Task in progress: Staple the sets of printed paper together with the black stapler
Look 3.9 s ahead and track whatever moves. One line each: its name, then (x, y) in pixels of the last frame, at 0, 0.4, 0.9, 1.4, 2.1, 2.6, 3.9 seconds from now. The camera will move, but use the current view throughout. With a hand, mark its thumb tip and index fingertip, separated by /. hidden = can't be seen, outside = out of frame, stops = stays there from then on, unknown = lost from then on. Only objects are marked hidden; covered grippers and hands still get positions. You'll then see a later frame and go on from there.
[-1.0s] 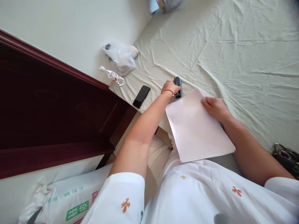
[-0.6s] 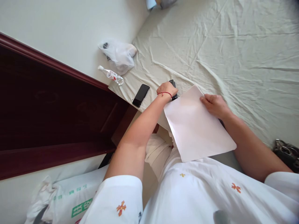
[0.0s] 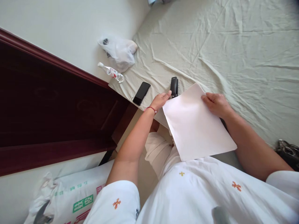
set of printed white paper sheets: (197, 124) (197, 123) (198, 121) (197, 120) (200, 120) (202, 119) (206, 116)
right hand: (201, 97)/(210, 102) (200, 97)/(210, 103) (204, 96)/(211, 102) (204, 95)/(210, 102) (211, 96)/(216, 102) (212, 95)/(217, 102) unknown

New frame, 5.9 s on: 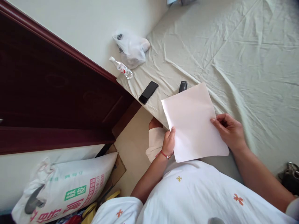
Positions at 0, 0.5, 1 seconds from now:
left hand: (175, 126)/(181, 132) (178, 129)/(173, 136) (178, 130)/(175, 135)

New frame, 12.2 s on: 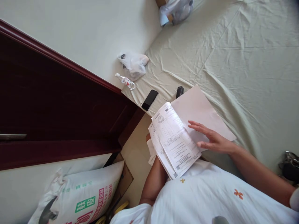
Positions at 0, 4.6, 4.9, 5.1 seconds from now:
right hand: (196, 145)/(186, 127) (187, 155)/(195, 153) (189, 149)/(196, 153) (189, 147)/(194, 150)

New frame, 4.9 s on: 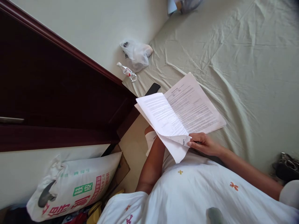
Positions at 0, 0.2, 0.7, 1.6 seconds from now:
set of printed white paper sheets: (178, 118) (184, 115) (189, 111) (190, 109)
right hand: (188, 143)/(194, 148) (188, 142)/(192, 145) (198, 129)/(202, 135) (219, 118)/(210, 118)

